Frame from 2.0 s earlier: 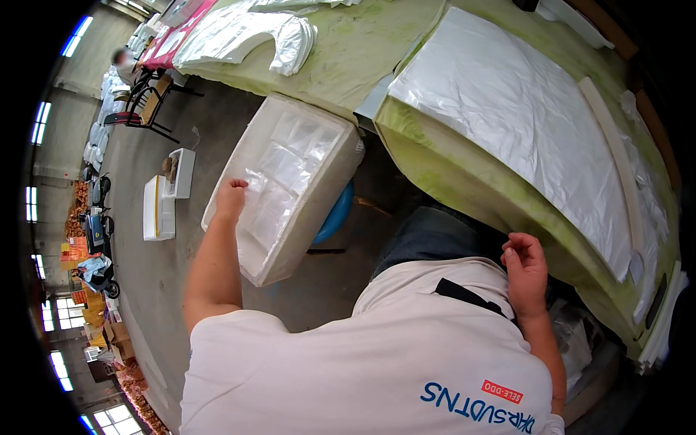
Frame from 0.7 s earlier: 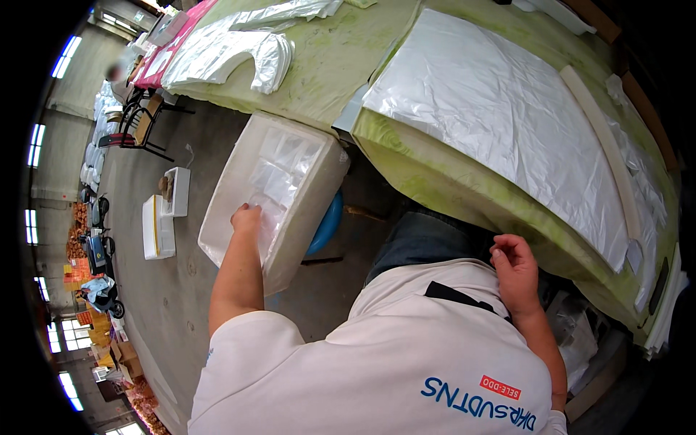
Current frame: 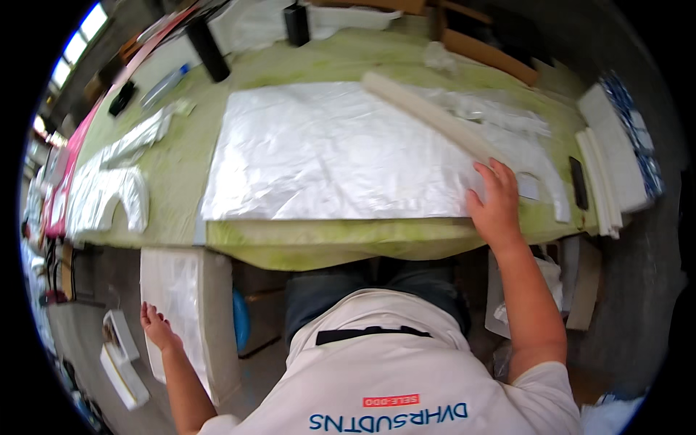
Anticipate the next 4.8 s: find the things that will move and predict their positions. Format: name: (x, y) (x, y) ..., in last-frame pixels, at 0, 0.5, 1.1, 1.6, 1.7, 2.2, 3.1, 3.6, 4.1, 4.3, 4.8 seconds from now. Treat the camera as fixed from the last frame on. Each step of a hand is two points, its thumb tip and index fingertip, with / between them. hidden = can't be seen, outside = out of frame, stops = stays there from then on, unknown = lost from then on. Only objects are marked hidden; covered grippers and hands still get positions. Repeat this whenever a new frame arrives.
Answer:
long cream plastic stick: (433, 117) (438, 141) (402, 171) (402, 171) (402, 171) (402, 171) (402, 171) (402, 171) (383, 171) (375, 172) (360, 169)
thin white plastic bag: (353, 152) (353, 152) (353, 152) (365, 167) (363, 167) (376, 163) (334, 169) (339, 163) (350, 161) (348, 162) (347, 169)
left hand: (152, 306)/(146, 301) (303, 223)/(299, 193) (474, 212)/(480, 187) (474, 195)/(467, 191) (473, 194)/(466, 191) (475, 177)/(469, 179) (285, 147)/(270, 125) (381, 185)/(387, 144) (400, 166)/(395, 161) (400, 180)/(399, 154) (367, 187)/(377, 153)
right hand: (473, 194)/(477, 171) (468, 214)/(471, 176) (443, 261)/(444, 241) (470, 267)/(473, 255) (484, 254)/(490, 241) (488, 176)/(493, 160) (491, 166)/(502, 142) (482, 178)/(487, 158) (420, 201)/(423, 178) (407, 177)/(408, 148) (443, 104)/(459, 91)

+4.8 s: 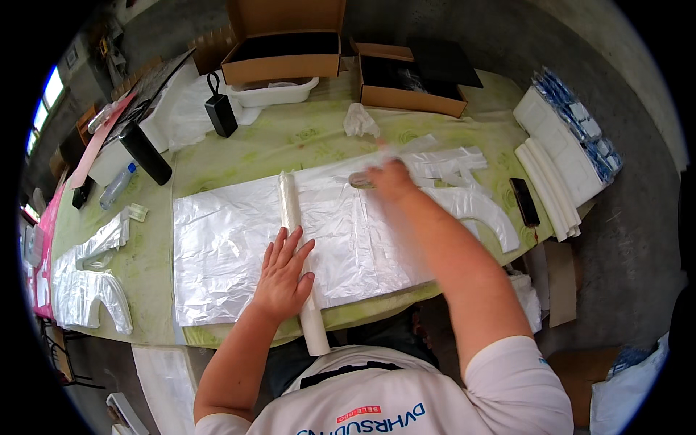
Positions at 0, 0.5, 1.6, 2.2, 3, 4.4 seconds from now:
long cream plastic stick: (299, 261) (300, 262) (306, 259) (298, 265) (233, 271) (317, 268)
thin white plastic bag: (299, 241) (300, 245) (288, 241) (263, 252) (225, 254) (312, 260)
left hand: (308, 277)/(311, 244) (308, 277)/(311, 245) (315, 269)/(317, 242) (251, 288)/(257, 279) (252, 301)/(245, 267) (322, 262)/(305, 231)
right hand: (371, 169)/(387, 149) (407, 203)/(410, 176) (335, 206)/(354, 174) (283, 294)/(275, 277) (329, 362)/(323, 359) (340, 330)/(338, 285)

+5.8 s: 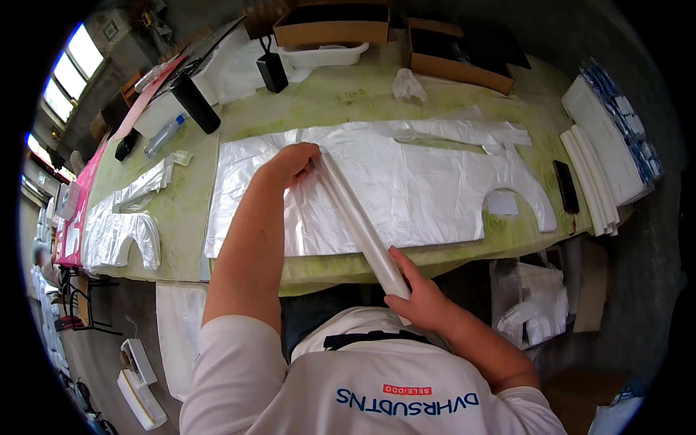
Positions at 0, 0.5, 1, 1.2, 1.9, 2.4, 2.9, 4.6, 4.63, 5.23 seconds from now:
long cream plastic stick: (364, 226) (419, 295) (442, 247) (390, 210) (396, 155) stops
thin white plastic bag: (353, 212) (362, 218) (351, 213) (356, 223) (355, 228) (348, 199) (354, 209) (361, 248) stops
left hand: (317, 151)/(315, 159) (327, 156)/(321, 155) (358, 260)/(366, 209) (351, 282)/(370, 238) (354, 272)/(373, 247) (343, 233)/(320, 194) (363, 240)/(363, 196) (351, 270)/(372, 234) (351, 270)/(372, 235) (348, 260)/(370, 231)
right hand: (390, 302)/(395, 253) (478, 375)/(480, 350) (481, 310)/(490, 281) (460, 246)/(460, 216) (390, 262)/(380, 232) (364, 211)/(370, 208) (367, 220)/(374, 200) (387, 274)/(378, 256) (391, 273)/(381, 254) (375, 280)/(362, 273)

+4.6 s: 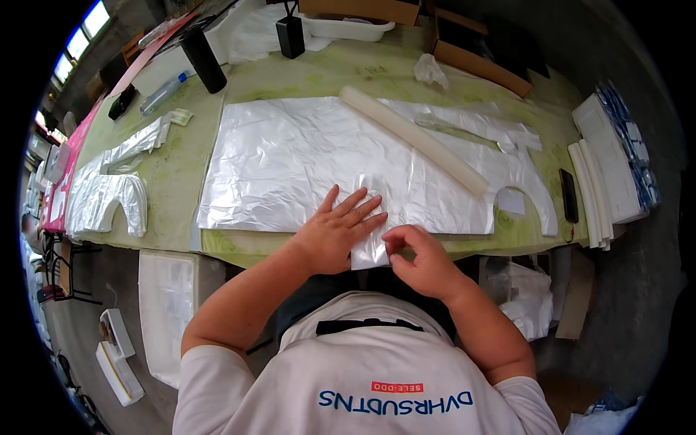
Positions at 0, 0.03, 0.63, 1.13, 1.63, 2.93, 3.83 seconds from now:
thin white plastic bag: (370, 228) (369, 229) (370, 228) (371, 215) (368, 199) (363, 282) (163, 335)
left hand: (354, 251)/(381, 215) (355, 251)/(381, 215) (352, 240)/(380, 211) (348, 221)/(356, 215) (355, 215)/(350, 190) (342, 280)/(338, 263) (157, 340)/(155, 329)
right hand: (396, 259)/(388, 238) (400, 257)/(393, 237) (381, 263)/(372, 255) (388, 229)/(386, 217) (378, 213)/(388, 212) (371, 270)/(375, 256) (370, 270)/(368, 266)

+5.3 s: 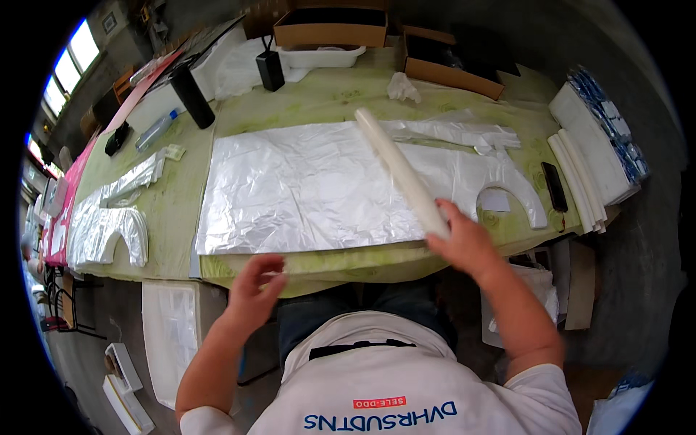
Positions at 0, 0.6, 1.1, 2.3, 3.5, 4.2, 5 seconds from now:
long cream plastic stick: (402, 174) (369, 200) stops
thin white plastic bag: (343, 187) (346, 195) (340, 198) (347, 198) (350, 196) (330, 200) (338, 192)
left hand: (283, 280)/(280, 261) (440, 233)/(442, 214) (444, 222)/(439, 212) (430, 192)/(430, 194) (455, 166)/(437, 162) (257, 178)/(247, 165) (324, 170)/(322, 158)
right hand: (430, 238)/(440, 204) (402, 289)/(407, 264) (436, 277)/(438, 260) (451, 210)/(457, 189) (446, 191)/(445, 162) (484, 174)/(498, 161) (402, 237)/(397, 220)

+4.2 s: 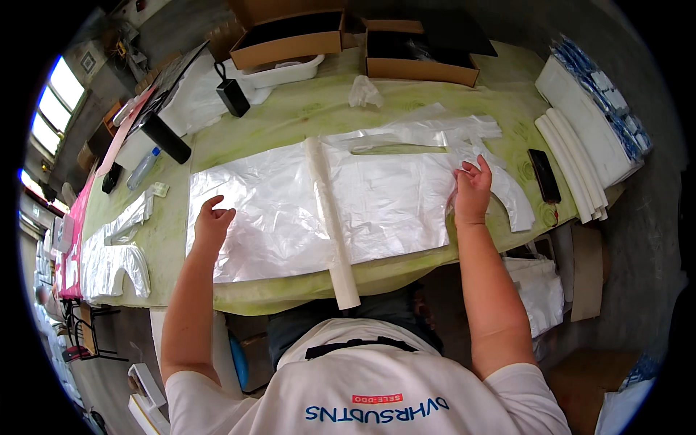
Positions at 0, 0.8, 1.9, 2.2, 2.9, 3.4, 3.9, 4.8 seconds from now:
long cream plastic stick: (329, 221) (329, 221) (312, 226) (297, 227) (296, 227) (293, 227) (286, 227) (199, 243)
thin white plastic bag: (315, 212) (299, 214) (291, 213) (294, 211) (295, 211) (276, 213) (261, 214) (199, 227)
left hand: (232, 208)/(223, 196) (289, 194)/(287, 182) (311, 216)/(310, 215) (307, 244)/(306, 214) (306, 248)/(305, 218) (304, 242)/(296, 215) (287, 239)/(300, 224) (211, 255)/(195, 228)
right hand: (461, 173)/(477, 156) (366, 255)/(357, 240) (336, 241)/(331, 228) (327, 212)/(325, 182) (427, 166)/(442, 136) (288, 246)/(273, 207) (266, 263)/(259, 238) (324, 318)/(313, 315)

